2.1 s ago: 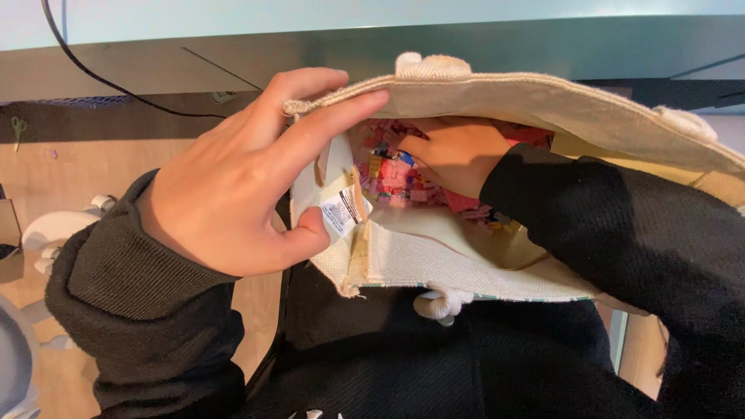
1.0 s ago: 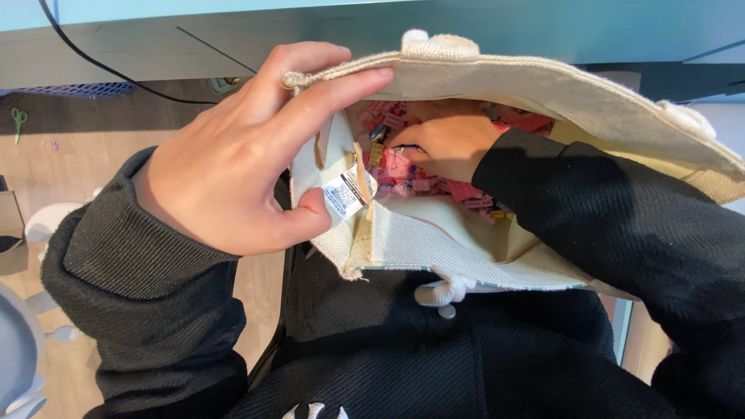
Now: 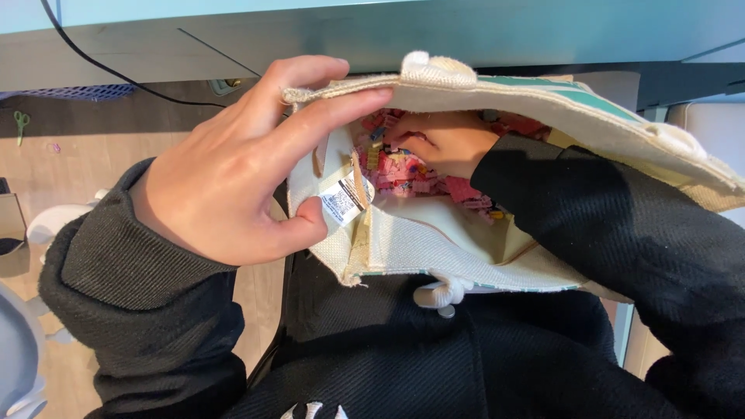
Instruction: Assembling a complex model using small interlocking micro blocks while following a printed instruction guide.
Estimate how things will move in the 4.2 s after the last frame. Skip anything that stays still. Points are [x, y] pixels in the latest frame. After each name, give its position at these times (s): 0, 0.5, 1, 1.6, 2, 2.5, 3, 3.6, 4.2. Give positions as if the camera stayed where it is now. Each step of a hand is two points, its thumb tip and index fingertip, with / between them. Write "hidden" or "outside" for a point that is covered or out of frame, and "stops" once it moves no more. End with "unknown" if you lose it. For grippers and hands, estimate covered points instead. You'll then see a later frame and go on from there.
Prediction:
cream canvas tote bag: [489, 184] [489, 179] [481, 176] [476, 178] [475, 177] [472, 176] [471, 178] [476, 186] [475, 194]
left hand: [305, 191]/[375, 92] [297, 220]/[364, 106] [302, 221]/[368, 111] [300, 217]/[368, 114] [300, 212]/[364, 109] [300, 209]/[365, 106] [297, 211]/[364, 108] [302, 214]/[363, 112] [301, 224]/[361, 121]
right hand: [397, 135]/[387, 145] [399, 182]/[361, 153] [393, 143]/[374, 134] [401, 142]/[356, 120] [405, 165]/[384, 160] [423, 143]/[382, 141] [417, 132]/[405, 123] [397, 120]/[414, 120] [390, 148]/[389, 159]

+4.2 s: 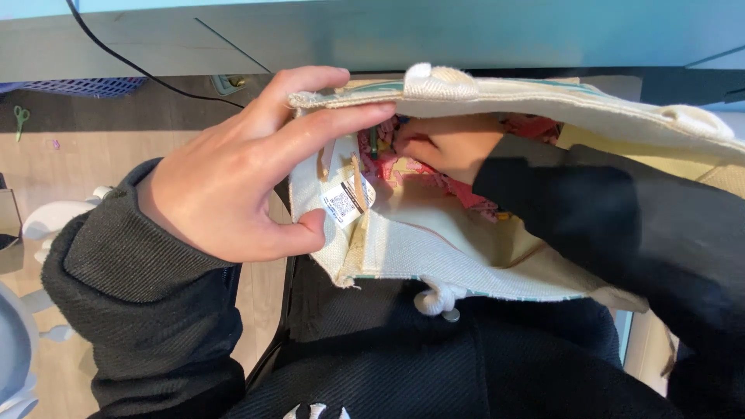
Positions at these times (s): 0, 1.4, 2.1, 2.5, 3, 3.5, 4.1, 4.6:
cream canvas tote bag: [491, 186] [511, 194] [485, 187] [490, 178] [487, 177] [489, 175] [487, 179] [486, 181]
left hand: [311, 214]/[378, 109] [326, 208]/[379, 107] [322, 202]/[373, 103] [314, 203]/[378, 101] [315, 200]/[380, 101] [317, 198]/[381, 97] stops
right hand: [399, 144]/[397, 156] [475, 163]/[475, 190] [445, 194]/[428, 172] [474, 198]/[484, 194] [454, 194]/[434, 158] [420, 190]/[412, 138] [455, 161]/[457, 167] [447, 164]/[419, 145]

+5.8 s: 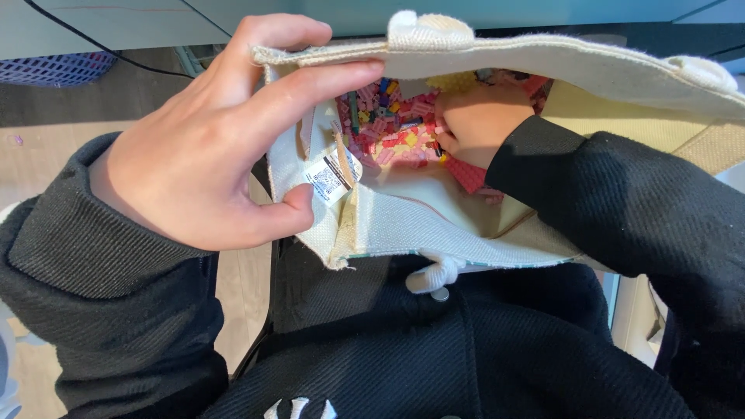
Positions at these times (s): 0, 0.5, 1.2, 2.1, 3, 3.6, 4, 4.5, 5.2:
cream canvas tote bag: [477, 151] [478, 150] [478, 151] [469, 150] [473, 150] [475, 149] [474, 145] [480, 137] [484, 136]
left hand: [299, 176]/[361, 69] [298, 176]/[360, 65] [305, 181]/[356, 65] [303, 180]/[352, 64] [297, 177]/[357, 65] [302, 174]/[358, 62] [303, 177]/[358, 47] [306, 178]/[348, 26] [313, 176]/[350, 30]
right hand: [443, 124]/[459, 134] [432, 115]/[439, 121] [417, 117]/[421, 119] [433, 129]/[415, 116] [422, 160]/[430, 172] [439, 146]/[452, 149] [431, 127]/[429, 110] [410, 164]/[409, 107] [437, 85]/[432, 64]

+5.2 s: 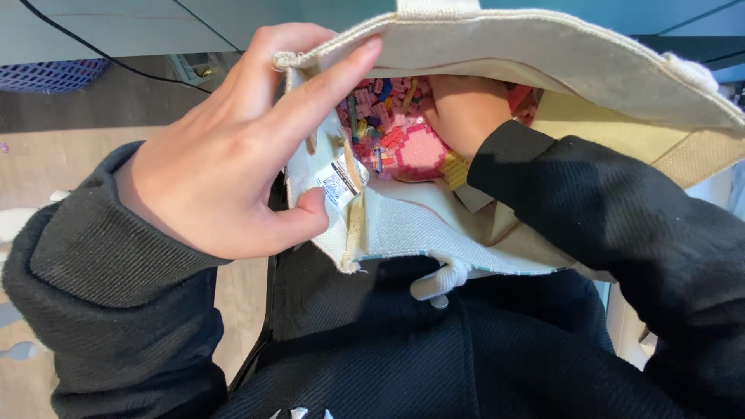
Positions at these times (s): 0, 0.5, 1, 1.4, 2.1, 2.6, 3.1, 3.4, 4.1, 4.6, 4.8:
cream canvas tote bag: [487, 145] [496, 143] [536, 145] [536, 145] [536, 145] [523, 139] [515, 143] [509, 147] stops
left hand: [322, 183]/[365, 46] [356, 152]/[371, 37] [433, 155]/[437, 127] [422, 163]/[434, 113] [419, 156]/[426, 101] [318, 198]/[376, 42] [322, 203]/[379, 45] [318, 208]/[369, 44] [310, 203]/[364, 42] stops
right hand: [434, 97]/[429, 77] [412, 150]/[429, 128] [449, 175]/[463, 151] [461, 160]/[467, 142] [457, 166]/[455, 146] [481, 137]/[474, 130] [448, 140]/[425, 103] [450, 135]/[424, 121] [446, 142]/[407, 113] [447, 147]/[415, 120] [455, 148]/[417, 117]

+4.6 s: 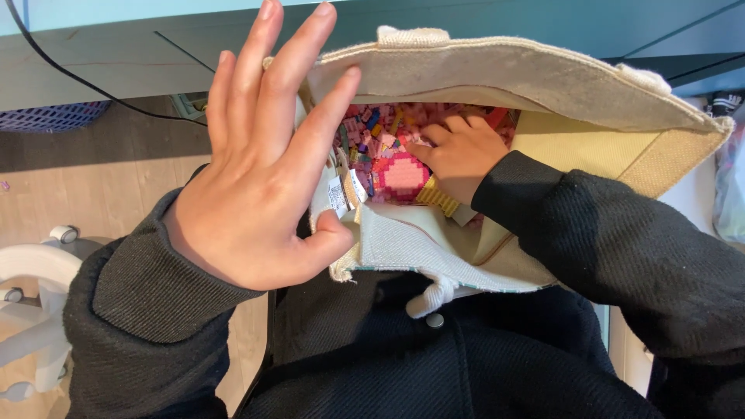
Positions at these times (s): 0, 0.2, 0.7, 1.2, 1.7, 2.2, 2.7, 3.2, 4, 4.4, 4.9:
round pink block plate: [402, 175] [402, 175] [402, 175] [402, 175] [402, 175] [402, 175] [412, 175] [422, 181] [407, 176] [399, 168] [399, 164]
right hand: [438, 166]/[406, 143] [445, 166]/[408, 140] [420, 163]/[383, 133] [403, 148]/[383, 136] [380, 206]/[369, 179] [423, 148]/[429, 150] [443, 174]/[446, 176] [433, 186]/[433, 188] [426, 201]/[397, 147] [388, 203]/[394, 142] [392, 198]/[404, 146]

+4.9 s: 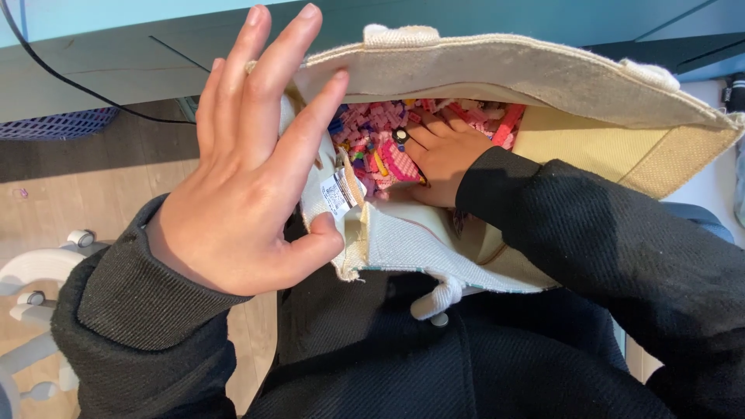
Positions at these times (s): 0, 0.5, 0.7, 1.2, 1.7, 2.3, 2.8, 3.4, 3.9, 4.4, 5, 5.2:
cream canvas tote bag: [489, 162] [498, 152] [517, 142] [511, 141] [479, 135] [463, 146] [509, 104] stops
left hand: [312, 220]/[346, 80] [340, 190]/[350, 66] [377, 156]/[426, 89] [407, 79]/[455, 33] [391, 95]/[437, 48] [370, 83]/[424, 44] outside outside outside outside outside outside
right hand: [394, 196]/[405, 143] [417, 213]/[372, 190] [452, 230]/[443, 219] [516, 120]/[495, 109] [433, 121]/[442, 127] [429, 112]/[406, 120] outside/[513, 13] outside outside outside outside outside

